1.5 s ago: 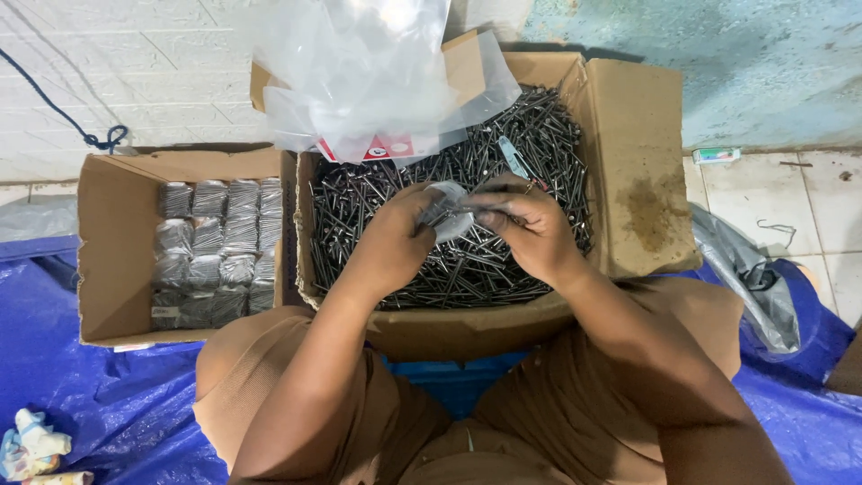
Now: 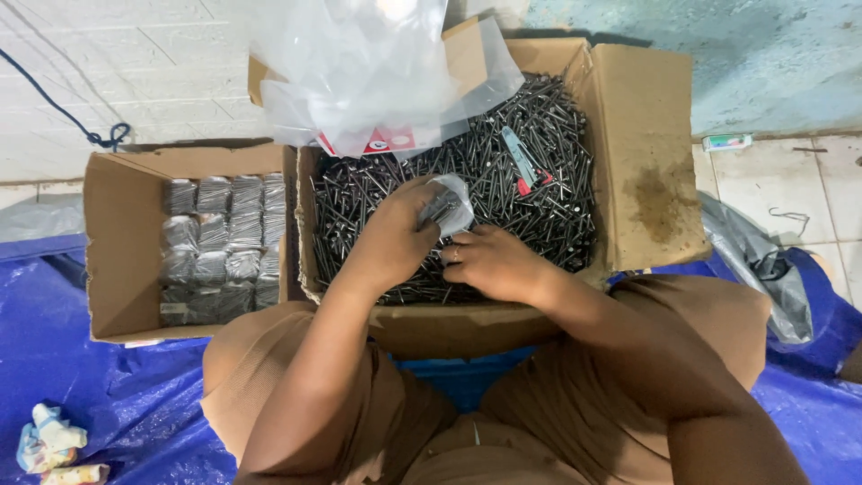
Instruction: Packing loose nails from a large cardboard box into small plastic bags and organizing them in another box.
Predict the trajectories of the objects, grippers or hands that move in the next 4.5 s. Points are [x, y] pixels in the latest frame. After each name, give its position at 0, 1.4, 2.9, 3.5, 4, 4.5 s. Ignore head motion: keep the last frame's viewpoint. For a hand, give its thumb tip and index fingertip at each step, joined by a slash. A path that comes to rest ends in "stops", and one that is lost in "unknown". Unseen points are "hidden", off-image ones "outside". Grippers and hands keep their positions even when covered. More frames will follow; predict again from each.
small bunch of dark nails: hidden hidden hidden hidden [522, 204] [511, 190]
right hand: [463, 273]/[450, 274] [469, 271]/[466, 273] [461, 205]/[455, 205] [474, 267]/[462, 250] [501, 210]/[496, 198] [487, 187]/[484, 175]

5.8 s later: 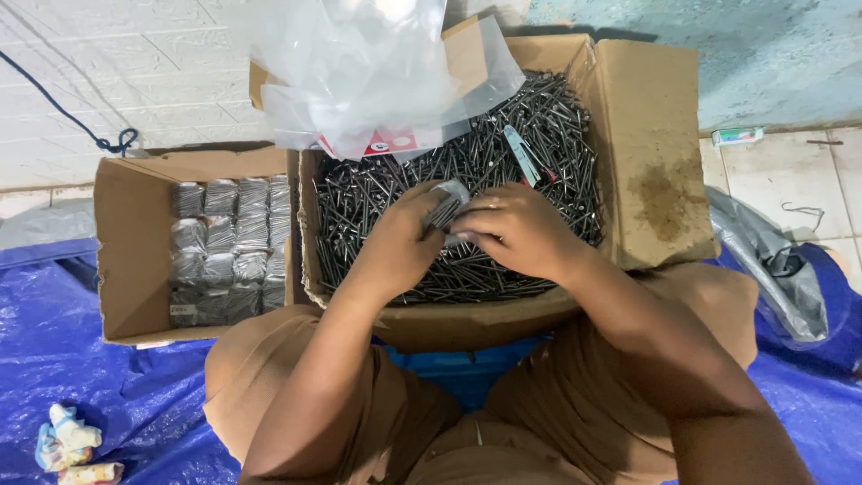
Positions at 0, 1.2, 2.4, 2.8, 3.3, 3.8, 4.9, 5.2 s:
left hand: [441, 227]/[451, 187] [436, 227]/[450, 187] [434, 223]/[446, 186] [432, 227]/[444, 188] [436, 228]/[457, 203] [414, 204]/[437, 196] [418, 213]/[429, 190] [424, 213]/[429, 189]
right hand: [467, 231]/[459, 232] [483, 213]/[477, 206] [500, 267]/[489, 256] [506, 217]/[501, 217] [446, 224]/[450, 228] [452, 224]/[458, 222] [478, 241]/[456, 189] [467, 239]/[466, 172]

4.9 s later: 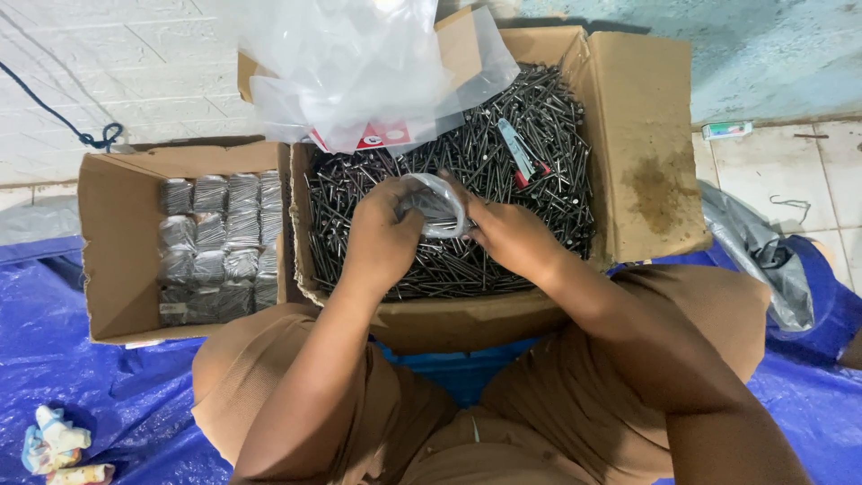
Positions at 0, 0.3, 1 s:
right hand: [471, 236]/[449, 184] [461, 234]/[458, 166] [478, 266]/[467, 262]

